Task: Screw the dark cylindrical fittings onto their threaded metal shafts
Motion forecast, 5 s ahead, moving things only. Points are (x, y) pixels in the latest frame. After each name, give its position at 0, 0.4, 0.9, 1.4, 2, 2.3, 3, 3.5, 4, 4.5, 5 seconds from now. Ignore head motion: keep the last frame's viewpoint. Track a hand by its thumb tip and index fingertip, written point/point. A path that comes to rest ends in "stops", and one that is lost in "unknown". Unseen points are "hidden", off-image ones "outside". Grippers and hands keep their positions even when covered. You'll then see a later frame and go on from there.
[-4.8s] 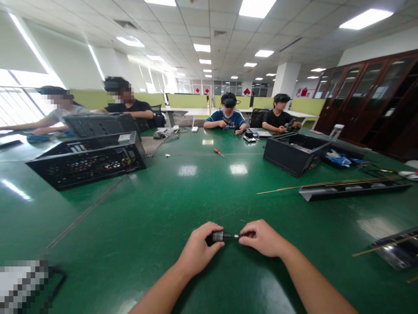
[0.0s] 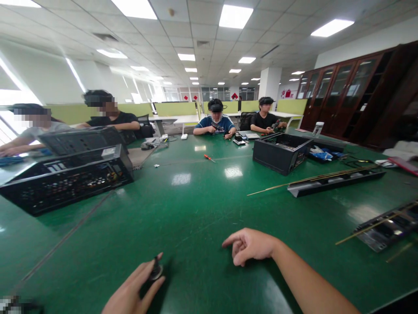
dark metal shaft with round silver-rimmed base: (155, 271) (219, 243) stops
dark cylindrical fitting: (157, 260) (235, 237) (235, 240) (235, 241) (236, 240) (236, 240) (236, 240) stops
left hand: (162, 278)/(161, 265) (221, 248)/(225, 240) (222, 252)/(227, 239) stops
right hand: (236, 269)/(222, 248) (230, 247)/(226, 242) (227, 247)/(225, 245) (228, 247)/(226, 245) (230, 247)/(227, 245) (229, 247)/(226, 245) (230, 247)/(227, 246) stops

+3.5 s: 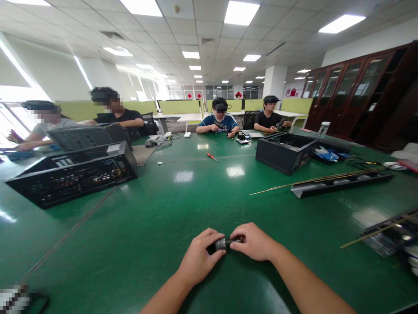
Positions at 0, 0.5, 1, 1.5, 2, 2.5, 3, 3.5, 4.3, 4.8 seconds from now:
dark metal shaft with round silver-rimmed base: (220, 244) (219, 244) (219, 243) (219, 244) (218, 243) (217, 243) (218, 243) (217, 242) (214, 240) (123, 264)
dark cylindrical fitting: (238, 239) (238, 239) (239, 239) (240, 239) (241, 238) (241, 238) (243, 237) (243, 236) (248, 236) (249, 244)
left hand: (222, 251)/(228, 240) (222, 251)/(228, 239) (222, 251)/(227, 239) (222, 251)/(227, 239) (220, 251)/(225, 238) (220, 250)/(226, 239) (219, 249)/(225, 238) (218, 248)/(224, 237) (218, 244)/(220, 234) (127, 265)/(131, 252)
right hand: (232, 245)/(229, 244) (232, 246)/(230, 245) (233, 246)/(229, 244) (234, 245)/(231, 244) (235, 245)/(231, 244) (234, 245)/(231, 244) (236, 243)/(233, 242) (236, 243)/(234, 242) (245, 246)/(242, 243) (250, 259)/(245, 251)

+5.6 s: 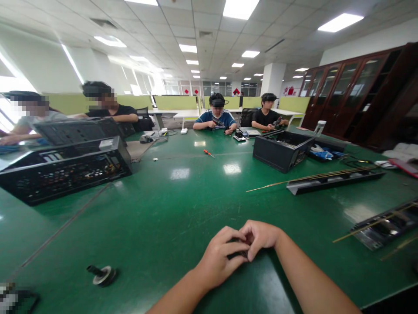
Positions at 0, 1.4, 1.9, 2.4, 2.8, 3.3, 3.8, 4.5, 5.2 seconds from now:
dark metal shaft with round silver-rimmed base: (101, 275) (101, 275) (156, 256) (191, 244) (211, 237) (210, 242) stops
dark cylindrical fitting: (243, 248) hidden hidden hidden (226, 234) stops
right hand: (252, 267)/(241, 255) (241, 262)/(226, 246) (240, 261)/(226, 246) (238, 261)/(223, 241) (222, 254)/(218, 229) (219, 243)/(216, 242) stops

